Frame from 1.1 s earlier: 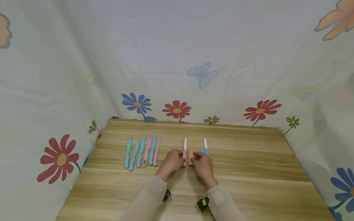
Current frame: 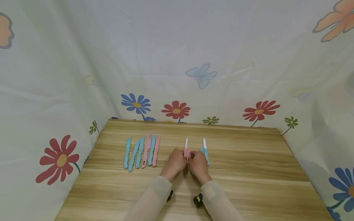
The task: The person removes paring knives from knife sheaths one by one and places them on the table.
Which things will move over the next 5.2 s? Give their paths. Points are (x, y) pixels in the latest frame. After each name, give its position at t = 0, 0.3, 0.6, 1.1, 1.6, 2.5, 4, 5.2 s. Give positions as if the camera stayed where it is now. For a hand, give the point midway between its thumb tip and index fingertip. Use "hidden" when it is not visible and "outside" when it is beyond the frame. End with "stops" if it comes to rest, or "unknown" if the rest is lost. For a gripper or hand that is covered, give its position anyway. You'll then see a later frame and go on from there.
left hand: (188, 156) (188, 155) (189, 154) (189, 153) (187, 152) (175, 158) (161, 157) (163, 157)
right hand: (191, 153) (191, 154) (191, 154) (191, 154) (192, 154) (182, 160) (163, 162) (169, 162)

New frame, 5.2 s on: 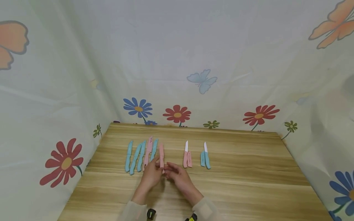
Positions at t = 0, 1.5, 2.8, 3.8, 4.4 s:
pink paring knife: (161, 160) (177, 168) (187, 174) stops
pink knife sheath: (161, 151) (177, 155) (187, 162) stops
left hand: (164, 160) (180, 172) (189, 177) (187, 172) (188, 162)
right hand: (170, 165) (181, 171) (190, 177) stops

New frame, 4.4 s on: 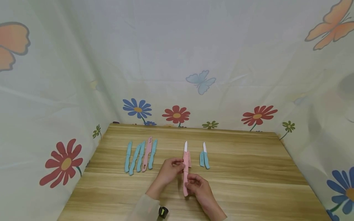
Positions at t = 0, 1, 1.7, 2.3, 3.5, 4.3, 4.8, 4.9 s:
pink paring knife: (186, 176) (185, 176) (184, 178) (184, 183) (184, 190) (184, 187) (182, 180) (182, 179)
pink knife sheath: (186, 163) (186, 163) (185, 163) (185, 161) (182, 156) (174, 155) (170, 155) (169, 155)
left hand: (187, 162) (187, 161) (186, 161) (186, 159) (184, 154) (175, 153) (172, 152) (171, 152)
right hand: (188, 178) (187, 179) (186, 181) (186, 187) (187, 194) (186, 190) (185, 183) (184, 180)

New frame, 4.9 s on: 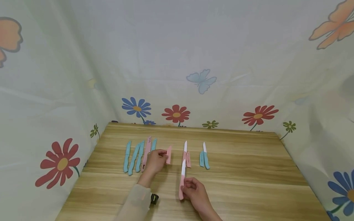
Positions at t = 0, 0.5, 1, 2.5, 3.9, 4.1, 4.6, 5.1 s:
pink paring knife: (182, 179) (178, 171) (174, 163) (172, 154) stops
left hand: (170, 152) (169, 153) (169, 154) (169, 155) (169, 155) (169, 156) (167, 156) (166, 160)
right hand: (184, 181) (181, 171) (177, 166) (173, 159) (173, 159) (173, 159) (174, 162) (172, 166)

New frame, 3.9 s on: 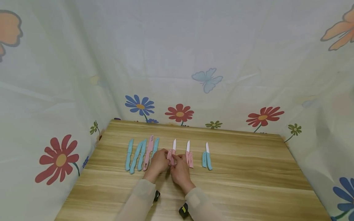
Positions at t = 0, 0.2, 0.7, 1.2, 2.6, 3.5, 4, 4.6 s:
left hand: (171, 155) (171, 155) (170, 155) (168, 160) (159, 161) stops
right hand: (176, 159) (176, 159) (176, 162) (174, 166) (161, 168) (160, 166) (160, 167) (162, 168)

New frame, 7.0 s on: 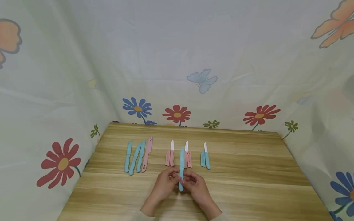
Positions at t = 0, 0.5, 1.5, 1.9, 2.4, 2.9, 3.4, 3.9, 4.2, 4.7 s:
blue paring knife: (181, 170) (185, 173) (186, 175) (186, 176) (185, 176) (185, 177) (184, 177) (184, 178) (184, 178) (183, 181)
blue knife sheath: (182, 157) (186, 161) (187, 162) (187, 163) (186, 163) stops
left hand: (183, 173) (186, 177) (188, 178) (187, 169) (187, 161) stops
right hand: (184, 175) (187, 178) (188, 180) (188, 181) (187, 182) (186, 182) (186, 183) stops

